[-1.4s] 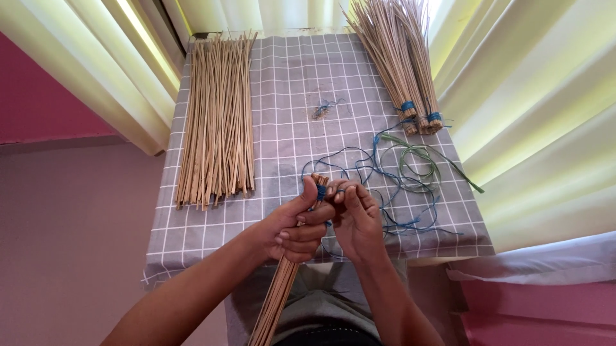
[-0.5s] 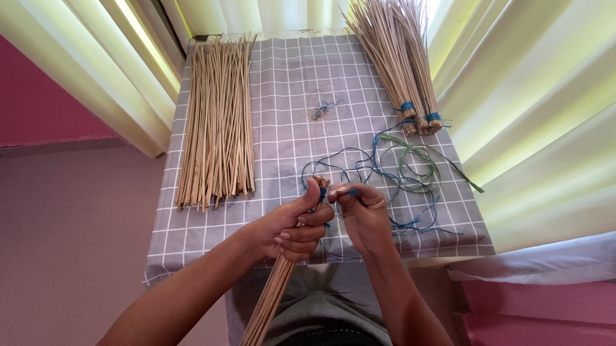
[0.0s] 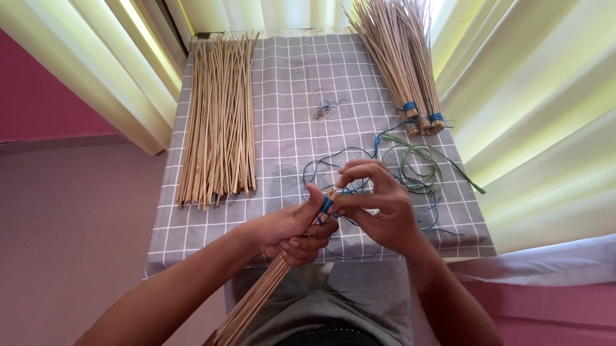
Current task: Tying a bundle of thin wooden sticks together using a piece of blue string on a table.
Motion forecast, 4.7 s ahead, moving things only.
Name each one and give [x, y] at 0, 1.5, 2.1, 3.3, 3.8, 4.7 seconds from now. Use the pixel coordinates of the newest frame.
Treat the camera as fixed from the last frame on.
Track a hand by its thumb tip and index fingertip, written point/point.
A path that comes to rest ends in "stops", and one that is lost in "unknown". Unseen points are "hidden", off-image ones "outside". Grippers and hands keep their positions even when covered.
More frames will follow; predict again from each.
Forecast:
bundle of thin wooden sticks: [248, 307] [200, 254] [160, 245] [163, 214] [162, 216] [166, 225]
piece of blue string: [326, 204] [318, 208] [324, 196] [333, 183] [334, 183] [339, 183]
left hand: [311, 179]/[310, 230] [332, 203]/[298, 225] [311, 168]/[305, 197] [329, 195]/[321, 184] [331, 197]/[322, 195] [330, 194]/[327, 193]
right hand: [332, 208]/[332, 206] [327, 210]/[323, 215] [332, 196]/[328, 200] [333, 187]/[333, 188] [333, 187]/[332, 188] [338, 190]/[338, 182]

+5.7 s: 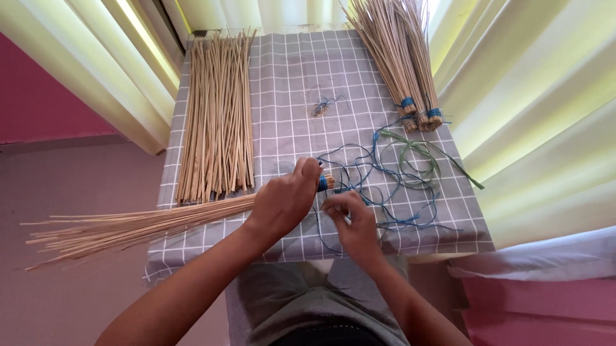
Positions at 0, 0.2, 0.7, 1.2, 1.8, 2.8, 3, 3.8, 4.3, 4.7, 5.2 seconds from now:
bundle of thin wooden sticks: [178, 217] [179, 217] [176, 223] [181, 224] [186, 230] [205, 236] stops
piece of blue string: [322, 183] [323, 189] [332, 190] [330, 190] stops
left hand: [312, 178]/[312, 174] [312, 183]/[313, 178] [320, 183]/[320, 180] [333, 196]/[322, 189] [325, 192]/[318, 195] [326, 190]/[322, 192] [324, 191]/[318, 193] [329, 191]/[322, 190] [326, 188]/[323, 190] stops
right hand: [326, 209]/[323, 212] [326, 207]/[321, 212] [339, 176]/[338, 173] [334, 176]/[332, 173] [325, 178]/[326, 175] [327, 179]/[326, 176] [325, 180]/[325, 177] [332, 183]/[334, 182] [332, 194]/[332, 193] [335, 179]/[332, 179] [331, 186]/[327, 185]

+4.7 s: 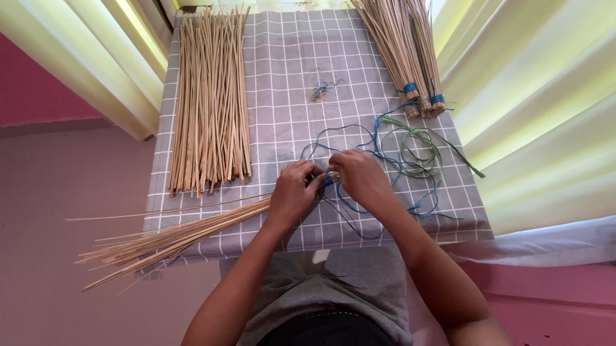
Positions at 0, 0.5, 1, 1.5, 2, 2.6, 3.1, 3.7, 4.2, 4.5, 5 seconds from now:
left hand: [324, 176]/[323, 178] [323, 177]/[321, 178] [322, 172]/[319, 175] [321, 171]/[317, 166] [317, 179]/[317, 173] [325, 175]/[324, 176] stops
right hand: [335, 167]/[331, 167] [330, 175]/[326, 174] [333, 185]/[328, 177] [333, 187]/[326, 177] [332, 186]/[327, 178] [333, 185]/[333, 182] [323, 190]/[324, 188] [335, 169]/[330, 167] [341, 171]/[338, 166] [333, 175]/[329, 171] [331, 169]/[330, 167]

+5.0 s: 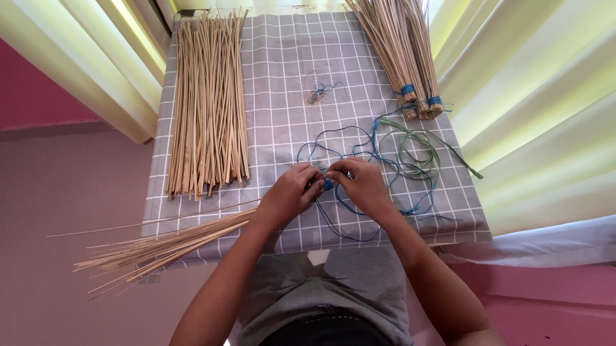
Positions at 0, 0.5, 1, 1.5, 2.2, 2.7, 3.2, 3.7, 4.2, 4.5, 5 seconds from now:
right hand: [330, 172]/[329, 170] [330, 173]/[335, 179] [338, 173]/[338, 171] [328, 186]/[327, 178] [331, 177]/[331, 177] [327, 171]/[334, 179] [324, 169]/[334, 177] [329, 186]/[328, 176] [329, 185]/[327, 178] [328, 185]/[328, 178] [329, 189]/[331, 186]

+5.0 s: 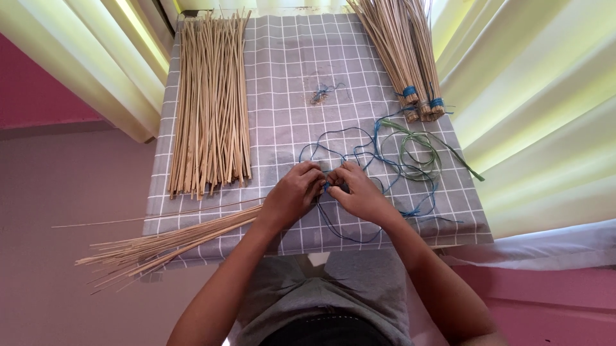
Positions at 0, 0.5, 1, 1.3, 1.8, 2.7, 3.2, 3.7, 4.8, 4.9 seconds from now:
bundle of thin wooden sticks: [203, 233] [203, 234] [203, 235] [204, 234] [202, 234] [223, 228] [224, 227] [230, 226] [202, 228] [205, 227]
left hand: [322, 182]/[324, 183] [323, 182]/[324, 183] [322, 182]/[322, 184] [322, 182]/[317, 185] [318, 184]/[322, 179] [322, 188]/[319, 186] [322, 185]/[319, 184] [319, 182]/[320, 175] [282, 215]/[277, 205] [282, 218]/[280, 208]
right hand: [331, 190]/[333, 187] [326, 192]/[333, 188] [332, 191]/[334, 187] [330, 192]/[333, 189] [341, 196]/[340, 190] [326, 203]/[329, 203] [326, 204]/[330, 204] [328, 206]/[334, 204] [382, 182]/[371, 186] [401, 174]/[384, 180]

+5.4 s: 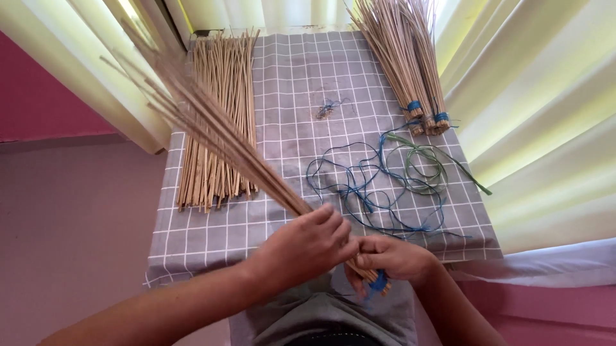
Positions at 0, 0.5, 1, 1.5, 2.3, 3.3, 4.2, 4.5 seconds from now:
bundle of thin wooden sticks: [252, 165] [319, 146] [364, 134] [382, 108] [396, 57] [366, 70] stops
piece of blue string: [378, 281] [395, 257] [407, 244] [409, 204] hidden [395, 123] stops
left hand: [331, 238]/[350, 236] [230, 97]/[219, 73] [198, 113]/[182, 117] [199, 115]/[193, 118] [201, 111]/[196, 115] [187, 124]/[199, 115] [190, 104]/[187, 119] [188, 104]/[176, 117]
right hand: [357, 259]/[351, 268] [370, 227]/[356, 228] [392, 210]/[378, 210] [397, 164]/[386, 168] [398, 88]/[411, 87] [331, 112]/[333, 107] [182, 158]/[192, 149] [185, 154]/[201, 148]

